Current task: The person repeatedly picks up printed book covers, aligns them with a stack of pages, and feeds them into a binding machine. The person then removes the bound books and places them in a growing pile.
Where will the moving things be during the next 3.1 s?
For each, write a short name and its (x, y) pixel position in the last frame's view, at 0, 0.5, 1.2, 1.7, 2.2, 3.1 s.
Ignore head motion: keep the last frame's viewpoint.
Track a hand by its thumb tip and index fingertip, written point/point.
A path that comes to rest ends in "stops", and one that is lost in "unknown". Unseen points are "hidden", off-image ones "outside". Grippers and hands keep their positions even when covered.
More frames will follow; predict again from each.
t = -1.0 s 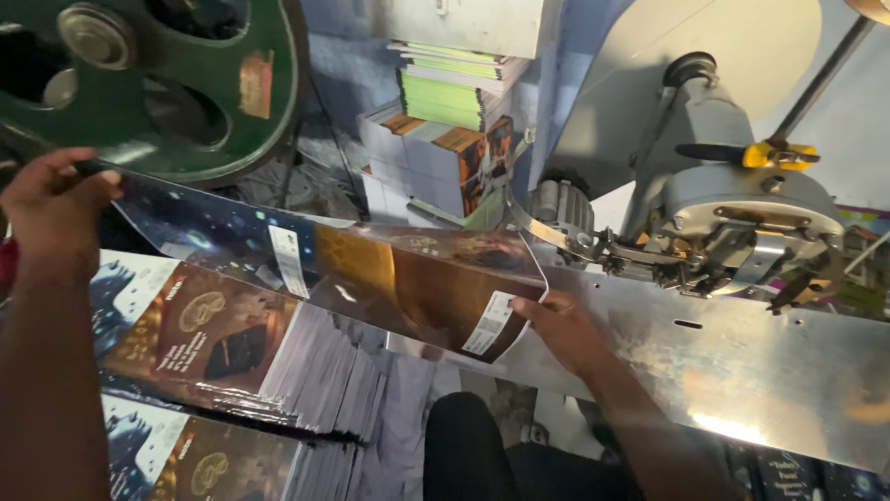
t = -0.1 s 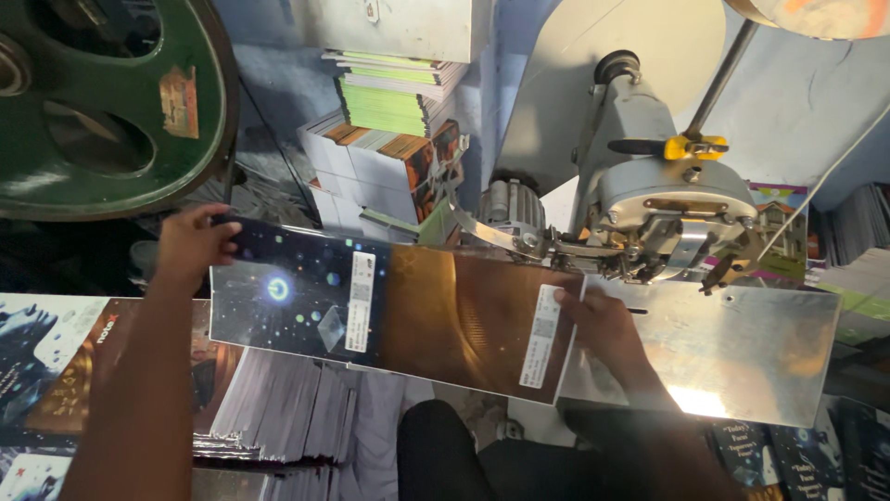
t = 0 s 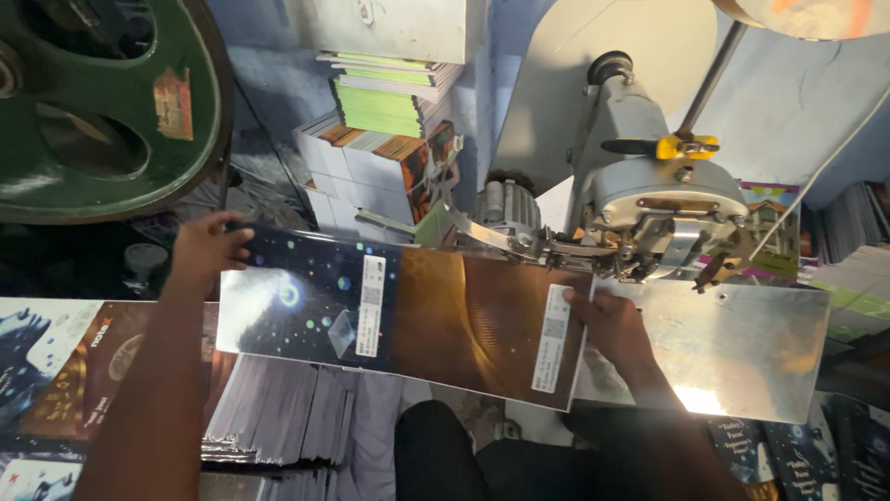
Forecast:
folded book with blue and brown printed cover: (400, 312) (449, 326) (475, 328) (479, 332) (477, 334) (532, 339)
left hand: (249, 235)/(244, 219) (301, 254)/(294, 240) (323, 263)/(322, 245) (326, 266)/(328, 251) (328, 265)/(318, 251) (378, 276)/(363, 255)
right hand: (572, 296)/(575, 310) (619, 300)/(622, 310) (643, 303)/(693, 273) (654, 321)/(655, 294) (652, 324)/(647, 300) (707, 320)/(721, 279)

